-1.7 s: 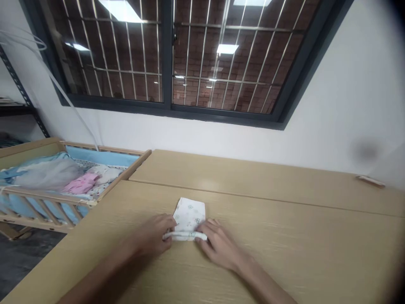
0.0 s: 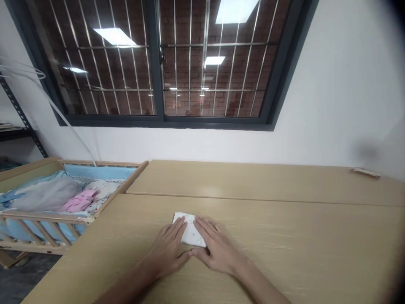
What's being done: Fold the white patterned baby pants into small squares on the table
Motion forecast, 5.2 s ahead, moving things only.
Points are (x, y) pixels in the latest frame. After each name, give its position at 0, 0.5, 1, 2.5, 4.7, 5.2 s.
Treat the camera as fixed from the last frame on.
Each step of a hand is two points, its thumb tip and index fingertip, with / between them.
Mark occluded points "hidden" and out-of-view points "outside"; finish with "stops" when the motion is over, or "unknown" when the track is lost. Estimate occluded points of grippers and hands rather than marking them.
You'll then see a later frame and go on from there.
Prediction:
white patterned baby pants: (190, 231) (191, 227) (188, 238) (192, 243) hidden outside
left hand: (189, 250)/(188, 223) (179, 225)/(183, 221) (181, 246)/(179, 218) (191, 276)/(189, 263) unknown
right hand: (194, 250)/(193, 221) (200, 224)/(197, 219) (188, 214)/(188, 212) (190, 223)/(188, 219) unknown

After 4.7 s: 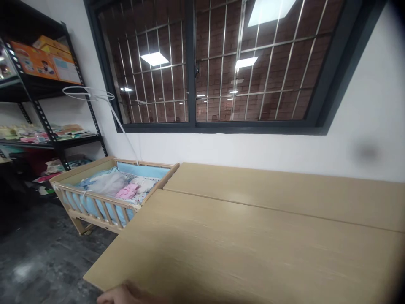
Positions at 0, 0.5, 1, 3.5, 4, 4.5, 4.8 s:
white patterned baby pants: hidden (133, 260) (226, 241) (211, 254) (204, 260) (206, 242) (204, 252)

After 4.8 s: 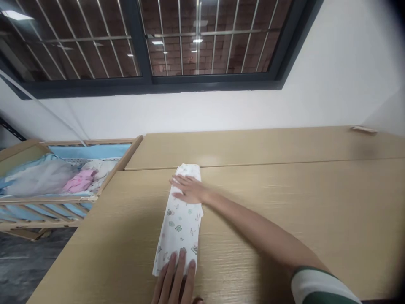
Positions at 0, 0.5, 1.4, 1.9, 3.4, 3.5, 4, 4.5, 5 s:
white patterned baby pants: (181, 221) (184, 218) (190, 227) (190, 237) (187, 196) (187, 195) (184, 190) (186, 198) (188, 197)
left hand: (198, 292)/(192, 262) (197, 293)/(195, 261) outside/(193, 278) outside/(194, 295) (179, 175)/(179, 175) (181, 175)/(179, 174) (200, 230)/(192, 211) (200, 232)/(190, 209) (179, 216)/(183, 211)
right hand: (172, 193)/(171, 179) (184, 167)/(182, 158) (203, 293)/(192, 267) outside/(196, 293) (192, 172)/(190, 175) (191, 172)/(189, 174) (177, 203)/(166, 190) (181, 193)/(174, 182) (187, 187)/(183, 179)

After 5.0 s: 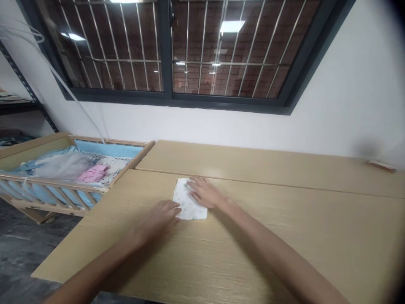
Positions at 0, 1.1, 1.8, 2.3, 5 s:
white patterned baby pants: (189, 201) (195, 209) (195, 214) (200, 212) hidden
left hand: (178, 217)/(182, 214) (183, 194)/(186, 195) (204, 228)/(200, 200) (191, 228)/(191, 204) unknown
right hand: (190, 192)/(186, 184) (208, 201)/(207, 199) (194, 217)/(190, 200) (213, 213)/(212, 194) unknown

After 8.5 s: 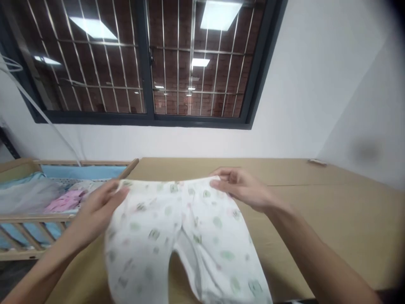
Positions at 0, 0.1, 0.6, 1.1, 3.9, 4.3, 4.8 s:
white patterned baby pants: (182, 230) (183, 226) (182, 230) (182, 228) (170, 231) (169, 229) (177, 242)
left hand: (137, 185)/(135, 189) (144, 184)/(142, 188) (168, 191)/(164, 190) (223, 247)/(211, 249) (179, 288)/(176, 263) (164, 292)/(166, 270) unknown
right hand: (210, 183)/(207, 185) (207, 183)/(207, 185) (197, 189)/(198, 189) (198, 188)/(201, 186) (169, 194)/(164, 187) (177, 263)/(171, 251) (194, 279)/(189, 282)

